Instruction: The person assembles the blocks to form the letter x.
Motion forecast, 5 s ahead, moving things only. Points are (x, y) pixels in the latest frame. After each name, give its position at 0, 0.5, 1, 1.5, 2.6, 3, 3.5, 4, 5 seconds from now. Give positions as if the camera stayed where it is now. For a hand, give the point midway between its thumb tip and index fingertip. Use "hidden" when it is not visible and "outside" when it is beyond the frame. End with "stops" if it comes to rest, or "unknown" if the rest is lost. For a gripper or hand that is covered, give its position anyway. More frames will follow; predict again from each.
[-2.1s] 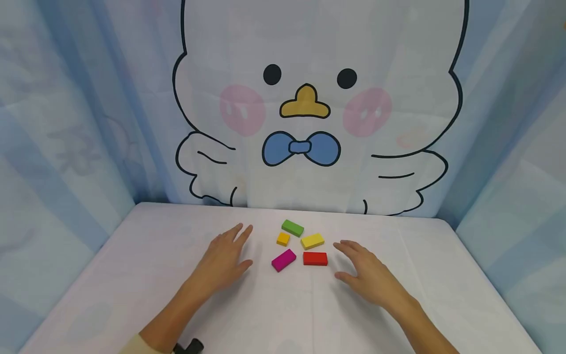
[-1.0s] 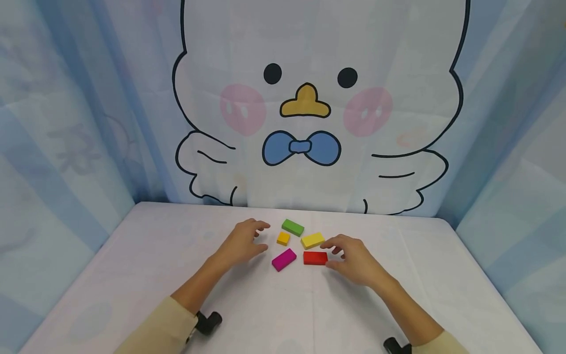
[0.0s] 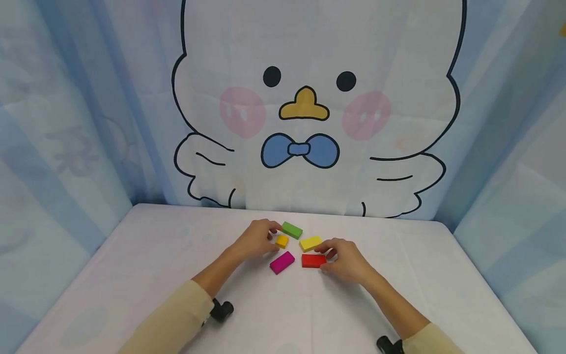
small orange-yellow square block: (282, 241) (282, 241) (282, 241) (281, 240) (288, 253) (294, 267) (298, 278) (300, 283) (299, 283)
left hand: (283, 239) (288, 241) (289, 241) (288, 241) (295, 255) (300, 271) (304, 281) stops

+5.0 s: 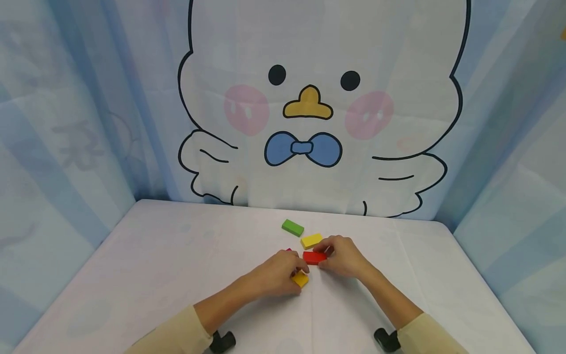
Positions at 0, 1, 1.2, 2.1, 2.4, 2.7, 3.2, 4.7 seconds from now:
red rectangular block: (314, 258) (314, 258) (314, 257) (313, 258) (314, 257) (316, 258) (318, 259) (325, 275)
left hand: (306, 282) (298, 299) (297, 303) unknown
right hand: (317, 257) (317, 257) (317, 257) (317, 256) (317, 257) (318, 257) (321, 258) (327, 275)

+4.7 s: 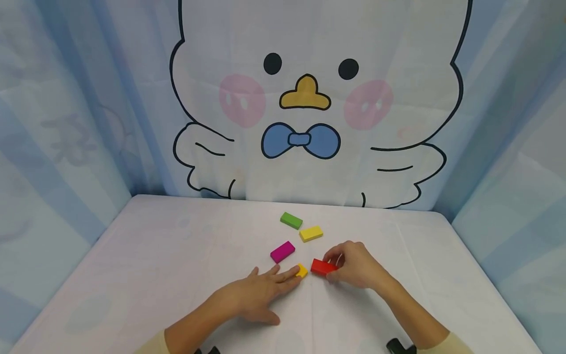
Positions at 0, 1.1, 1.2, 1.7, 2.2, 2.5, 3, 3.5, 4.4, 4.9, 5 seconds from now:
red rectangular block: (324, 268) (322, 279) (322, 280) (320, 282) (317, 286) stops
right hand: (326, 268) (322, 279) (321, 279) (322, 281) (319, 284) (317, 284) (316, 284) (316, 286) (316, 284) (317, 279) (317, 278)

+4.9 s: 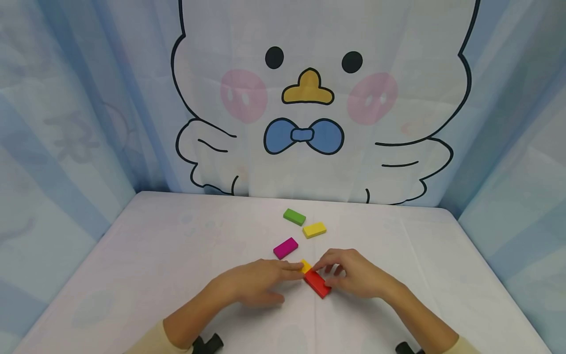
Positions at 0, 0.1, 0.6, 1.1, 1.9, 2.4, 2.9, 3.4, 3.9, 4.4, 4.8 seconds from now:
left hand: (298, 290) (297, 288) (291, 283) (286, 274) (286, 248) (292, 249) (292, 250) (292, 250) (291, 252) (290, 254) (289, 257)

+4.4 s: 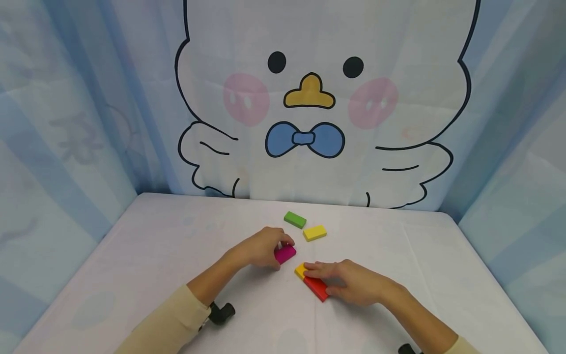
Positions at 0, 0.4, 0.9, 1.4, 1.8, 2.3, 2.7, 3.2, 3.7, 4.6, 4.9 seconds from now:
magenta rectangular block: (285, 255) (283, 258) (282, 264) (281, 270) (281, 275) (283, 278) (283, 280) (286, 282) (287, 283) stops
left hand: (291, 256) (289, 259) (289, 266) (287, 271) (287, 277) (289, 281) (288, 280) (290, 283) stops

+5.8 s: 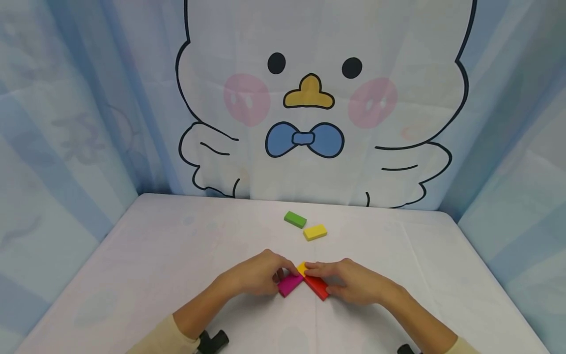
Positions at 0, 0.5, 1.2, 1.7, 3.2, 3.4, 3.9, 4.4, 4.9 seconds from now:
right hand: (316, 280) (316, 280) (319, 275) (320, 272) (322, 231) stops

